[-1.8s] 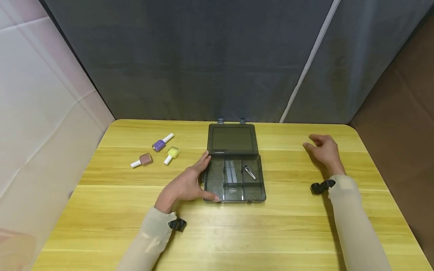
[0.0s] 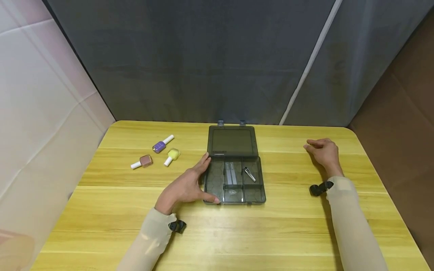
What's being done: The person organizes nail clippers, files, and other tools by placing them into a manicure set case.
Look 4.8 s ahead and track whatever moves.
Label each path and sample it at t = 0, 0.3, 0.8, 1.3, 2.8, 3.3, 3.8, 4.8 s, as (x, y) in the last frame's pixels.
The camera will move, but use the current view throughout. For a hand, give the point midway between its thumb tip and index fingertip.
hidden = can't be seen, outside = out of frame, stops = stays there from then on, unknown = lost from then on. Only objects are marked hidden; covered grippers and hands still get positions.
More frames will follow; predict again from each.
clear false nail tip: hidden hidden hidden (293, 146) (257, 159) (248, 167) (242, 177) (237, 194)
right hand: (297, 143) (296, 143) (292, 141) (282, 143) (246, 159) (237, 168) (230, 178) (231, 174)

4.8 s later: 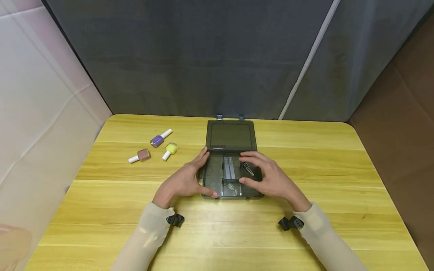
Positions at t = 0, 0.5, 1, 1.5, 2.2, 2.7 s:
right hand: (230, 169) (237, 167) (241, 170) stops

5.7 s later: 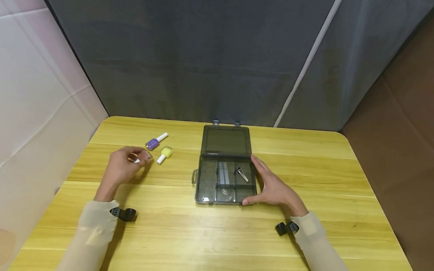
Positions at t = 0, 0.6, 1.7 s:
pink nail polish bottle: (142, 157) (152, 155) (181, 156)
left hand: (139, 155) (148, 153) (176, 155)

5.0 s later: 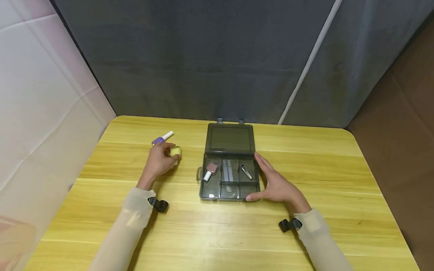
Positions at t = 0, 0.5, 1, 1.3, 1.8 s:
yellow nail polish bottle: (175, 153) (180, 153) (187, 154) (192, 156) (201, 163)
left hand: (169, 150) (173, 152) (181, 153) (186, 155) (195, 162)

